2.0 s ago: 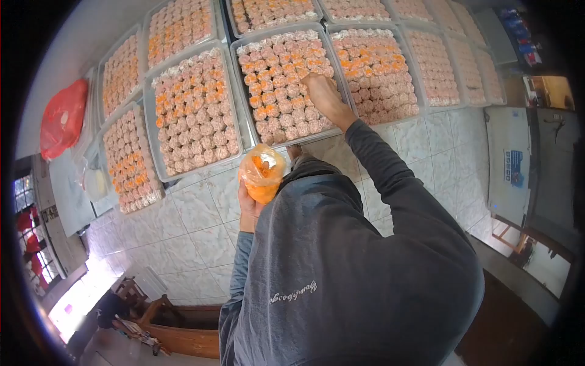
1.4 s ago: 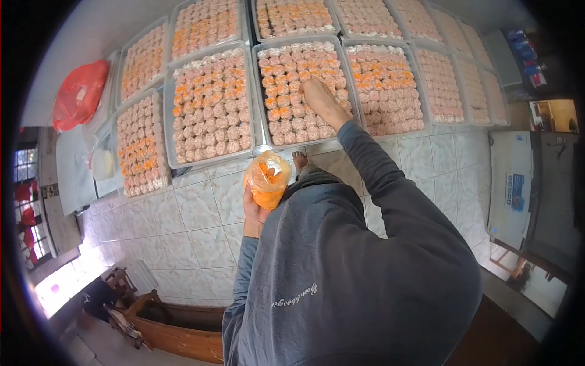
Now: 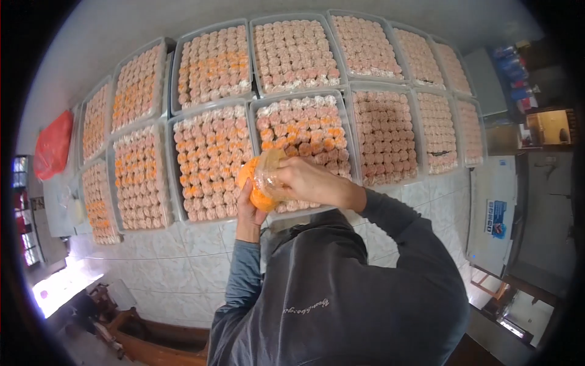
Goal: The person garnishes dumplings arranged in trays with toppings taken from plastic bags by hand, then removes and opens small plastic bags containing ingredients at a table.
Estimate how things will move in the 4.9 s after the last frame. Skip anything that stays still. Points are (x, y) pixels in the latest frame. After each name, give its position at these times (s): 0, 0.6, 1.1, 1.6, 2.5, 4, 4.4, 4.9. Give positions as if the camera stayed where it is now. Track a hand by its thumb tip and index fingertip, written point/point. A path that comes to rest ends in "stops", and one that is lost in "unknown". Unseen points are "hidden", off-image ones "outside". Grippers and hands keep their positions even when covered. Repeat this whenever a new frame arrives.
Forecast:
clear plastic bag of orange topping: (261, 181) (281, 123) (261, 162) (260, 159) (289, 134) (288, 127) (294, 119) (282, 121)
left hand: (241, 181)/(259, 168) (268, 124)/(276, 115) (240, 169)/(248, 155) (237, 167)/(243, 154) (267, 134)/(277, 124) (266, 126)/(275, 117) (272, 116)/(280, 108) (264, 114)/(273, 105)
right hand: (273, 193)/(268, 181) (295, 108)/(290, 104) (265, 50)/(266, 47) (303, 48)/(297, 47) (308, 99)/(307, 100) (333, 56)/(330, 56) (318, 72)/(316, 74) (296, 106)/(291, 103)

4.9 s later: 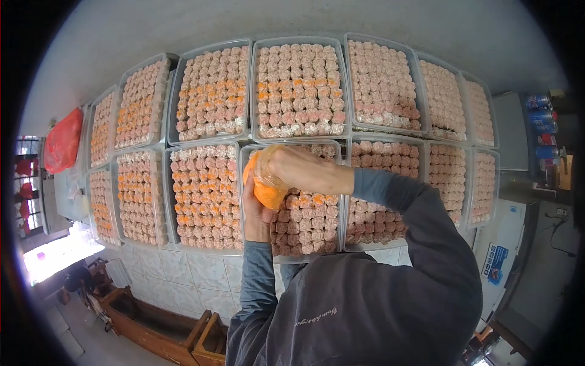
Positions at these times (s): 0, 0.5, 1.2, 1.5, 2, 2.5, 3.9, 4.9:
clear plastic bag of orange topping: (267, 179) (252, 184) (262, 199) (278, 199) (309, 199) (294, 176) (367, 274) (373, 266)
left hand: (248, 171)/(261, 158) (230, 187)/(242, 171) (238, 205)/(252, 186) unknown
right hand: (277, 174)/(272, 170) (258, 108)/(257, 107) (303, 96)/(304, 97) (299, 109)/(298, 106) (321, 199)/(315, 196) (323, 102)/(325, 98) (376, 284)/(374, 281) (388, 281)/(388, 277)

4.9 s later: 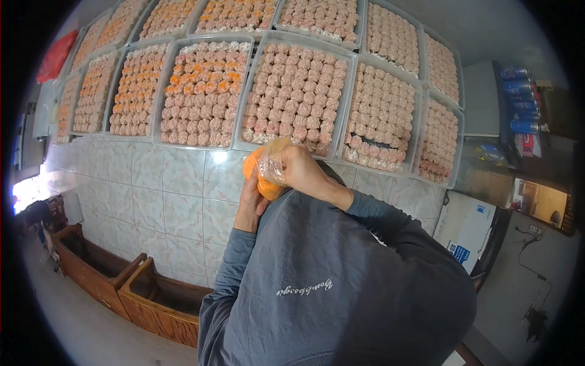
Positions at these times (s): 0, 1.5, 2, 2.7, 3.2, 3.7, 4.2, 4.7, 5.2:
clear plastic bag of orange topping: (267, 168) (229, 163) (255, 177) (259, 173) (253, 169) (258, 165) (260, 167) (258, 157) (254, 167)
left hand: (252, 164)/(267, 155) (209, 166)/(226, 150) (230, 174)/(251, 160) (237, 162)/(256, 150) (228, 167)/(244, 152) (231, 160)/(250, 149) (241, 156)/(260, 147) (234, 152)/(251, 142) (232, 157)/(252, 148)
right hand: (267, 169)/(269, 166) (335, 105)/(332, 103) (302, 123)/(299, 119) (266, 161)/(262, 156) (259, 100)/(258, 103) (322, 116)/(319, 116) (271, 163)/(269, 159) (276, 124)/(273, 118) (257, 161)/(260, 160)

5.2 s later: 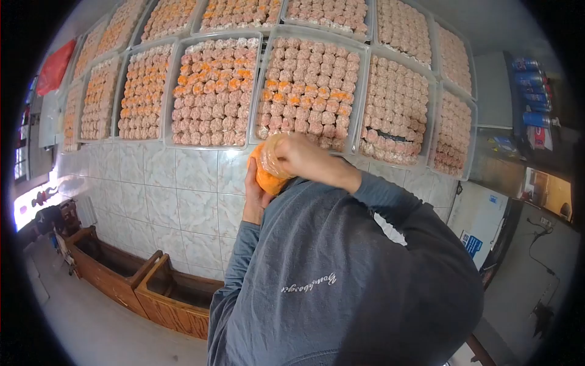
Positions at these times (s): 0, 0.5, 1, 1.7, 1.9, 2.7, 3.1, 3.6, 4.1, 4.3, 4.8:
clear plastic bag of orange topping: (271, 166) (270, 162) (267, 171) (275, 186) (274, 185) (300, 134) (306, 65) (283, 70) (284, 64) (281, 72) (295, 67)
left hand: (248, 157)/(268, 146) (246, 153)/(269, 142) (241, 166)/(262, 154) (249, 178)/(271, 168) (248, 178)/(268, 167) (278, 121)/(300, 117) (279, 56)/(299, 54) (259, 66)/(274, 61) (254, 59)/(273, 52) (253, 68)/(271, 60) (266, 58)/(289, 53)
right hand: (275, 162)/(278, 160) (268, 157)/(271, 154) (274, 113)/(272, 112) (299, 112)/(298, 110) (286, 111)/(283, 106) (307, 123)/(310, 120) (329, 23)/(326, 21) outside outside outside (324, 25)/(316, 23)

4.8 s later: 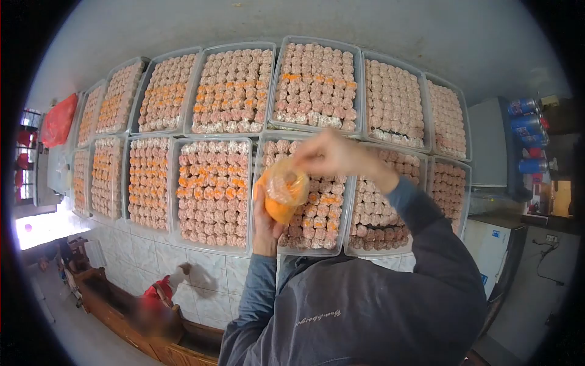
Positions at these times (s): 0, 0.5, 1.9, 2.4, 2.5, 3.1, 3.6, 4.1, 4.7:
clear plastic bag of orange topping: (282, 191) (289, 167) (275, 168) (294, 169) (291, 165) (288, 162) (284, 175) (272, 216) (337, 248)
left hand: (254, 186)/(276, 173) (275, 152)/(291, 145) (248, 165)/(268, 153) (278, 152)/(296, 147) (272, 147)/(290, 142) (263, 153)/(280, 145) (258, 168)/(275, 156) (245, 214)/(265, 199) (320, 234)/(343, 228)
right hand: (304, 163)/(297, 158) (300, 162)/(298, 156) (320, 79)/(320, 75) (305, 164)/(305, 159) (300, 159)/(299, 152) (284, 99)/(283, 98) (334, 96)/(331, 97) (332, 99)/(332, 98) (343, 259)/(344, 256)

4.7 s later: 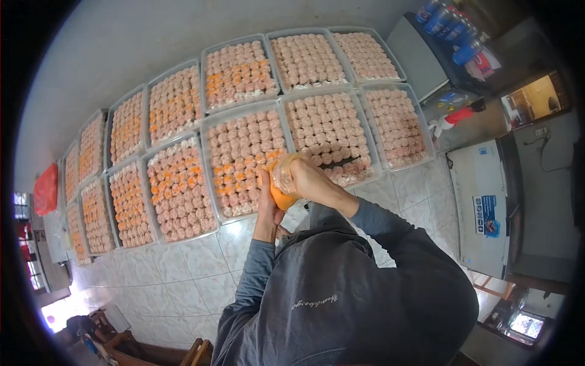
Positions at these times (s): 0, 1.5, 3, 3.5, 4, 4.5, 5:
clear plastic bag of orange topping: (284, 182) (300, 123) (306, 110) (305, 115) (314, 107) (326, 102) (320, 106)
left hand: (259, 171)/(284, 164) (279, 124)/(288, 114) (285, 110)/(293, 104) (284, 117)/(291, 109) (292, 106)/(302, 99) (311, 92)/(318, 90) (300, 103)/(306, 99)
right hand: (284, 181)/(285, 180) (320, 50)/(321, 54) (297, 54)/(298, 57) (281, 67)/(282, 73) (320, 65)/(316, 67) (328, 93)/(327, 93) (328, 60)/(331, 62)

